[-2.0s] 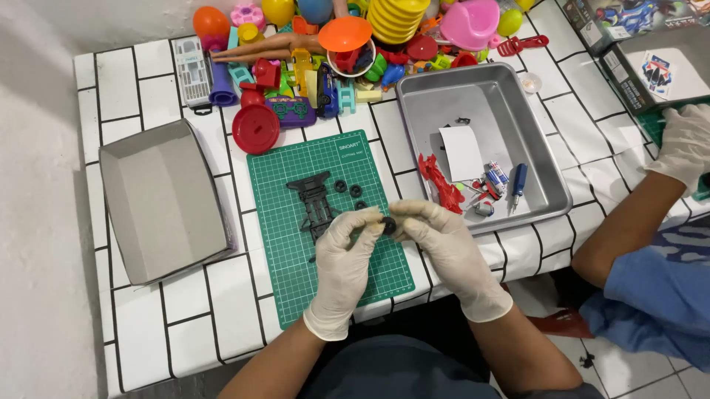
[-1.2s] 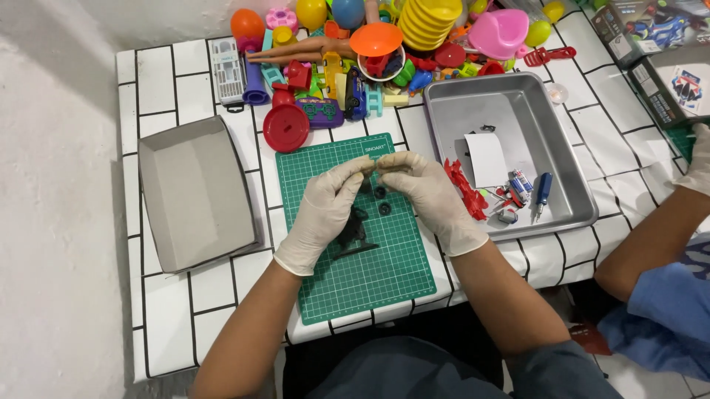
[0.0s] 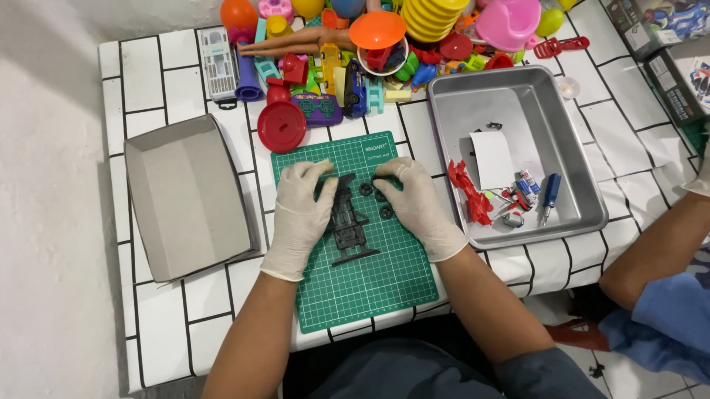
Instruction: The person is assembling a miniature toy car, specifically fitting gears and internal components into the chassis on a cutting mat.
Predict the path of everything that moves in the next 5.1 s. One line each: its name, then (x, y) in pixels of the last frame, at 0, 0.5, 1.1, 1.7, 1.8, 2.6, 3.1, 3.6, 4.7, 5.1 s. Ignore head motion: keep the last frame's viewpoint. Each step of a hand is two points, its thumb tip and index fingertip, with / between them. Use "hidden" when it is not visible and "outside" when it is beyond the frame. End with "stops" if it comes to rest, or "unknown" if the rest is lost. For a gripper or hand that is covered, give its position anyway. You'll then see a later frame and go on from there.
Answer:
black toy car chassis: (345, 219) (345, 219) (345, 219) (345, 219) (345, 219) (342, 222) (340, 215) (345, 218) (383, 272) (387, 279)
white sticker sheet: (491, 158) (491, 158) (493, 154) (506, 150) (508, 149) (525, 143) (523, 152) stops
tiny black plastic part: hidden hidden hidden hidden hidden hidden hidden (435, 173) (387, 233) (379, 237)
left hand: (335, 179)/(333, 169) (344, 205)/(337, 176) (345, 194)/(341, 175) (334, 191)/(323, 168) (334, 195)/(316, 170) (335, 202)/(318, 167) (337, 191)/(324, 176) (344, 191)/(334, 180) (384, 246)/(368, 224) (388, 253)/(371, 228)
right hand: (372, 184)/(374, 174) (374, 197)/(374, 174) (485, 154)/(497, 137) (486, 158)/(491, 145) (477, 156)/(484, 148) (476, 154)/(481, 151) (468, 158)/(472, 154) (431, 178)/(441, 166) (395, 237)/(390, 234) (395, 239)/(385, 238)

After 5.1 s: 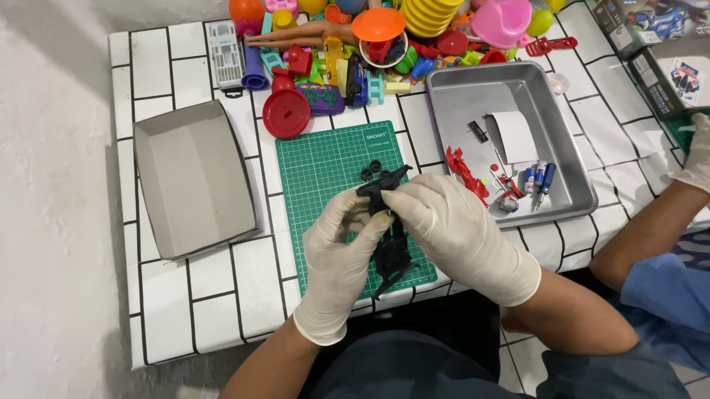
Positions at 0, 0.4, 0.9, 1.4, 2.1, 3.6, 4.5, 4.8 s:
black toy car chassis: (392, 235) (386, 235) (393, 240) (383, 228) (344, 205) stops
tiny black plastic part: (384, 196) (387, 203) (386, 211) (384, 197) hidden hidden hidden hidden
tiny metal contact piece: hidden hidden hidden hidden hidden (523, 165) (501, 175) (399, 241)
left hand: (392, 214)/(376, 193) (383, 216)/(367, 191) (388, 225)/(373, 196) (374, 201)/(361, 183) (343, 184)/(329, 176) (346, 182)/(339, 175) (355, 190)/(352, 181) (396, 257)/(399, 238)
right hand: (399, 198)/(390, 196) (398, 208)/(393, 200) (399, 214)/(391, 210) (391, 204)/(388, 197) (522, 183)/(512, 181) (526, 165)/(525, 163) (510, 179)/(502, 173) (406, 238)/(400, 232)

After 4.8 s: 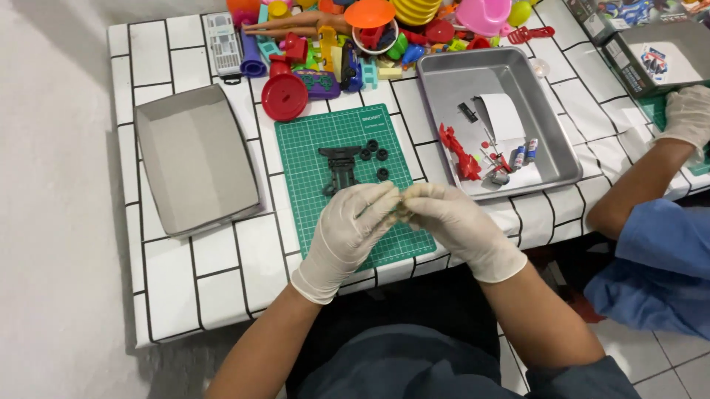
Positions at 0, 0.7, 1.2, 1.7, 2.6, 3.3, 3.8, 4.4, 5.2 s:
tiny metal contact piece: (401, 203) (346, 204) (355, 165) (347, 164) (341, 164) (342, 165) hidden hidden hidden
left hand: (399, 214)/(402, 194) (348, 211)/(348, 202) (335, 165)/(331, 148) (336, 177)/(328, 158) (338, 182)/(334, 162) (338, 183)/(328, 161) (339, 182)/(331, 161) (338, 183)/(330, 160) (337, 182)/(336, 163)
right hand: (406, 204)/(401, 199) (350, 212)/(347, 206) (356, 167)/(357, 163) (351, 165)/(356, 165) (348, 167)/(353, 167) (348, 167)/(352, 167) (350, 166)/(355, 167) (351, 168)/(355, 169) (351, 165)/(351, 156)

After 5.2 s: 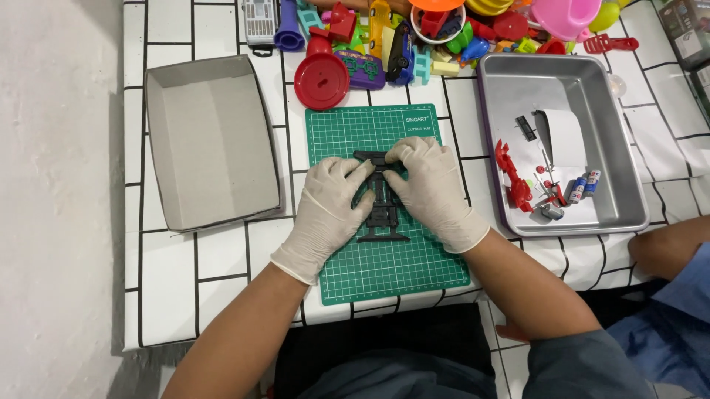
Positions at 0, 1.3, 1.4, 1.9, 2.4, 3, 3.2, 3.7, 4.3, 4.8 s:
black toy car chassis: (380, 196) (385, 197) (386, 197) (388, 198) (410, 206) (395, 204) (392, 202) (386, 199) stops
black rectangular chassis cover: (525, 127) (525, 127) (524, 127) (522, 126) (453, 172) (389, 164) (388, 165) (379, 164) stops
left hand: (371, 192)/(373, 170) (373, 195)/(378, 170) (373, 194)/(379, 171) (373, 188)/(375, 159) (443, 202)/(435, 155) (388, 170)/(388, 159) (383, 163)/(382, 157) (370, 166)/(373, 157) (369, 171)/(371, 165) (368, 171)/(369, 166)
right hand: (388, 174)/(390, 163) (446, 155)/(441, 143) (512, 141)/(513, 125) (528, 140)/(529, 130) (469, 190)/(458, 164) (403, 179)/(398, 162) (402, 173)/(396, 158) (395, 172)/(390, 159) stops

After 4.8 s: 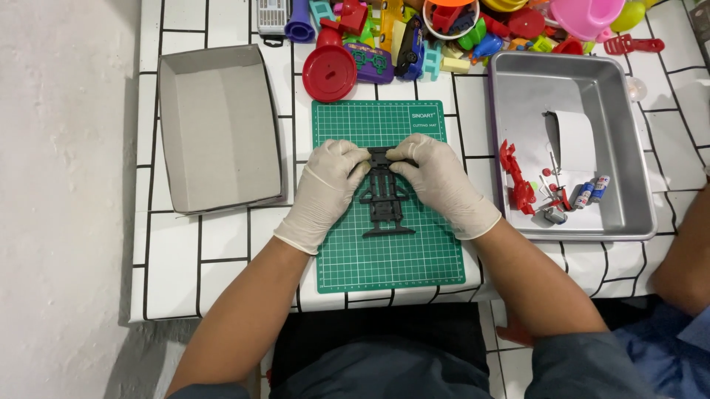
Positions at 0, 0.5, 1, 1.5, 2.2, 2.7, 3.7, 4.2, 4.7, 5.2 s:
black toy car chassis: (383, 192) (384, 191) (385, 197) (404, 207) (428, 232) (424, 241) (410, 249) (402, 243) (389, 211) (386, 194)
black rectangular chassis cover: (379, 160) (379, 161) (386, 163) (411, 177) (444, 214) (430, 198) (423, 211) (416, 206) (402, 178) (399, 159)
left hand: (368, 164)/(369, 159) (372, 163)/(366, 165) (376, 165)/(374, 160) (396, 178)/(380, 162) (426, 218)/(425, 205) (411, 207)/(410, 204) (408, 211)/(410, 207) (396, 202)/(398, 201) (381, 173)/(379, 173) (371, 157)/(374, 167)
right hand: (392, 166)/(387, 155) (396, 165)/(388, 160) (396, 173)/(395, 157) (413, 188)/(420, 171) (434, 218)/(443, 205) (449, 219)/(477, 171) (420, 226)/(416, 188) (416, 222)/(412, 185) (451, 203)/(458, 174) (561, 199)/(557, 198)

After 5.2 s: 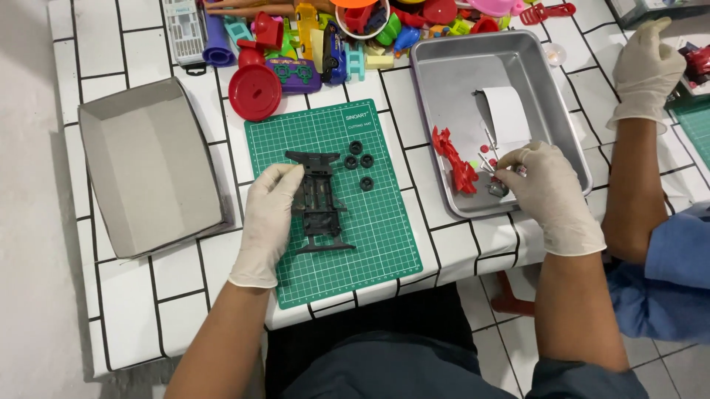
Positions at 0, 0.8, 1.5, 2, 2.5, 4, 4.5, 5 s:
black toy car chassis: (318, 202) (316, 182) (304, 173) (302, 174) (303, 173) (335, 195) stops
black rectangular chassis cover: (316, 167) (313, 149) (295, 139) (293, 141) (294, 141) (331, 158) stops
small shiny metal terminal: hidden (497, 163) (362, 220) (367, 220) (363, 221) (344, 207) stops
left hand: (300, 168)/(306, 178) (297, 149)/(295, 162) (281, 144)/(282, 149) (280, 145)/(283, 150) (282, 146)/(285, 149) (315, 164)/(329, 145) stops
right hand: (500, 173)/(498, 172) (502, 162)/(502, 174) (377, 211)/(373, 195) (367, 222)/(367, 207) (368, 220)/(369, 211) (346, 209)/(346, 204) stops

